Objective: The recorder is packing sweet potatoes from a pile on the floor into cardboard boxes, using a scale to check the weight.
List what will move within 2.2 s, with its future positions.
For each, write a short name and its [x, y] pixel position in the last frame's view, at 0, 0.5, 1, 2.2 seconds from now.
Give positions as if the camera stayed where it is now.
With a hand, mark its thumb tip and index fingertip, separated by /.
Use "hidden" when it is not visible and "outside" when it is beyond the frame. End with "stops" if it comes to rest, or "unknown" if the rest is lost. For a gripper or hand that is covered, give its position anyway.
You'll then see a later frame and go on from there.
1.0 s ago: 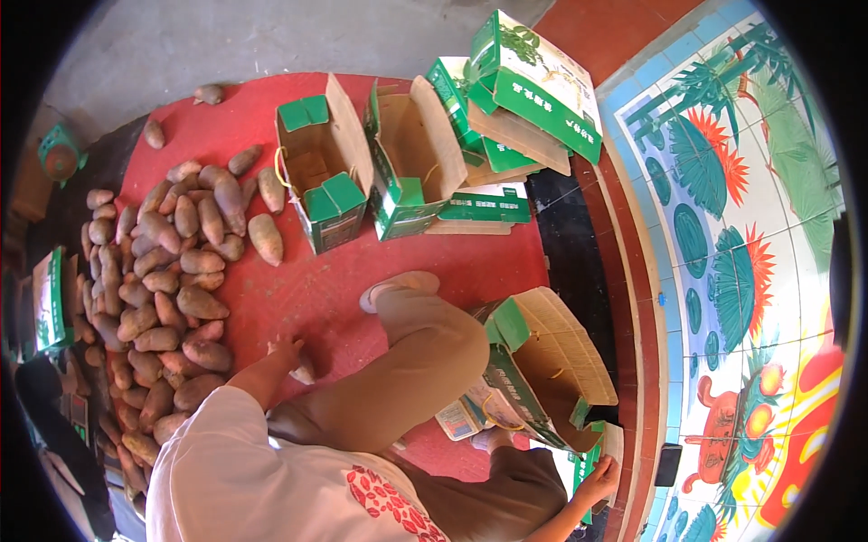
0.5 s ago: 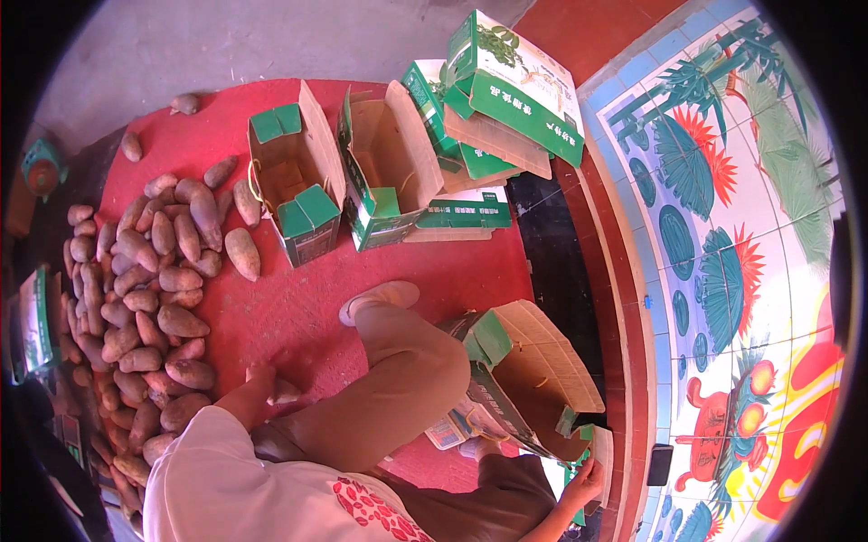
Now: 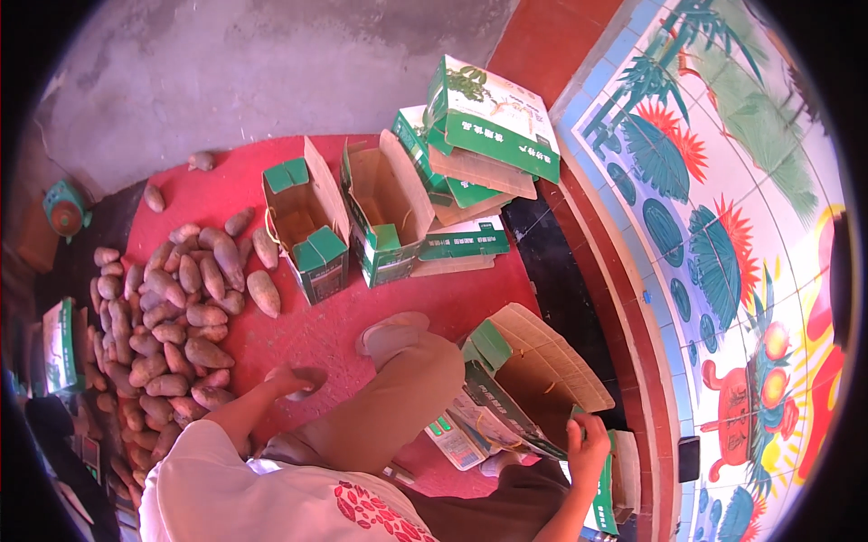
reddish-brown sweet potato: [304, 381] [402, 290] [538, 352] hidden
left hand: [313, 392]/[289, 371] [399, 308]/[384, 287] [533, 371]/[529, 328] [496, 396]/[497, 381]
right hand: [574, 424]/[580, 419] [515, 421]/[520, 415] [530, 423]/[526, 422] [523, 425]/[530, 423]

